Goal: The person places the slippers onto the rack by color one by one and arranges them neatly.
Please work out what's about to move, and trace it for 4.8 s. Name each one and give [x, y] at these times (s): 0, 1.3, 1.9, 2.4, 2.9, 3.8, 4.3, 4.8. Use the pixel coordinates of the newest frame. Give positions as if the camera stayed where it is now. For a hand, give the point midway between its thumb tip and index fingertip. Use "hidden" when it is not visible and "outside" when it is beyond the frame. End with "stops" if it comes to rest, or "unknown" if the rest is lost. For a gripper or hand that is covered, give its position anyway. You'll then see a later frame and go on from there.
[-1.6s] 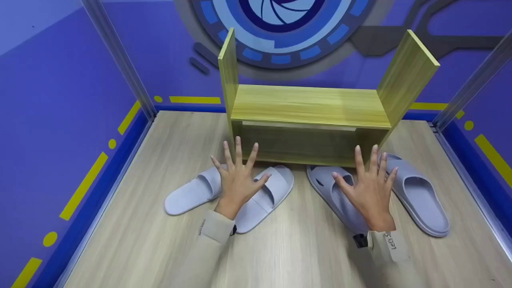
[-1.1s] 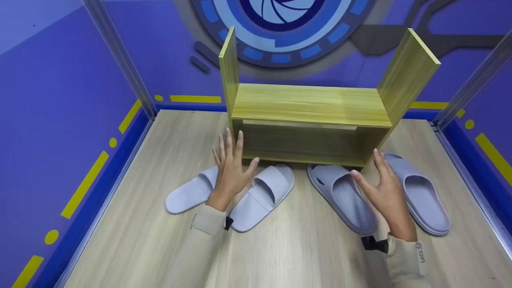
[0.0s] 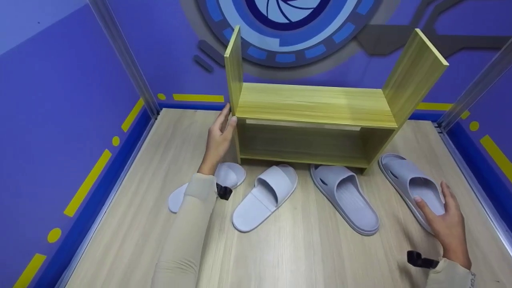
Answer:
thick gray-blue slipper: [416, 193] [416, 193] [415, 192] [416, 194] [417, 195] [421, 203] [416, 206] [413, 194]
left hand: [235, 114] [231, 60] stops
right hand: [433, 194] [446, 210] [439, 217] unknown

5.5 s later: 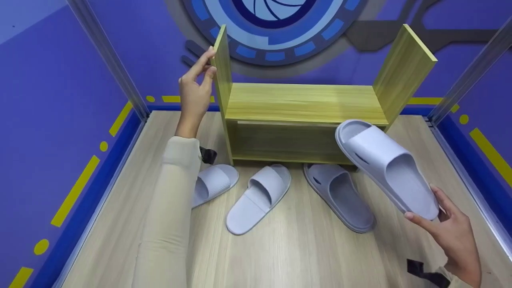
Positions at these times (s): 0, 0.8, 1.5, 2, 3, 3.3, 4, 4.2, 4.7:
thick gray-blue slipper: [388, 169] [374, 143] [364, 135] [362, 136] [350, 123] [347, 119] [344, 112] [344, 110] [343, 107]
right hand: [422, 199] [403, 177] [388, 168] [388, 167] [369, 150] [363, 145] [358, 136] [357, 134] [356, 131]

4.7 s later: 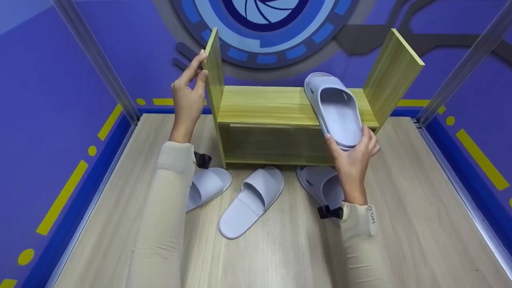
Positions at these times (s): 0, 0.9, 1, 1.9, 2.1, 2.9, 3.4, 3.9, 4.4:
right hand: [347, 133] [346, 127] [345, 127] [349, 127] [353, 125] [393, 113] [402, 122] [379, 162] [360, 199]

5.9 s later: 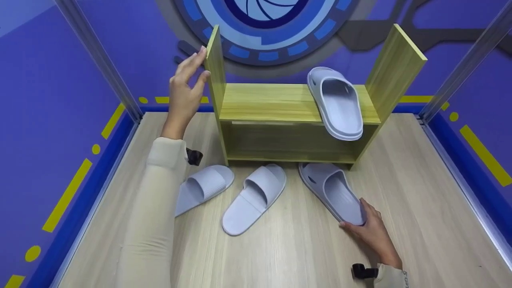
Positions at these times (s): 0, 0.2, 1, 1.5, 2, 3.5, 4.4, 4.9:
thick gray-blue slipper: [334, 194] [334, 194] [336, 197] [338, 199] [336, 200] [331, 185] [311, 162] [303, 144]
right hand: [354, 213] [354, 214] [356, 220] [360, 223] [359, 224] [361, 215] [338, 197] [324, 180]

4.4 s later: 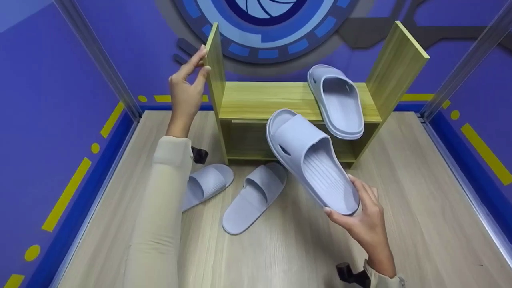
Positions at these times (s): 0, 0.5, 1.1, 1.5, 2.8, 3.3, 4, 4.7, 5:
thick gray-blue slipper: [312, 161] [303, 143] [294, 131] [292, 127] [286, 121] [284, 115] [282, 107] [281, 102] [280, 102]
right hand: [339, 196] [325, 179] [312, 166] [308, 161] [299, 151] [295, 140] [290, 130] [285, 124] [285, 122]

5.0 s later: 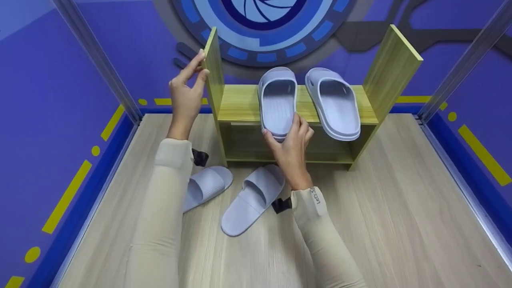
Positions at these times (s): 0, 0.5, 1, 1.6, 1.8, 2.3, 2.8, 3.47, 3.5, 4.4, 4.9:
left hand: [210, 65] [210, 65] [211, 67] [208, 102] [214, 121] [231, 165] [216, 185] [191, 197] [190, 197] [182, 203] [178, 206]
right hand: [283, 124] [284, 124] [300, 114] [380, 88] [412, 75] [426, 63] [419, 64] stops

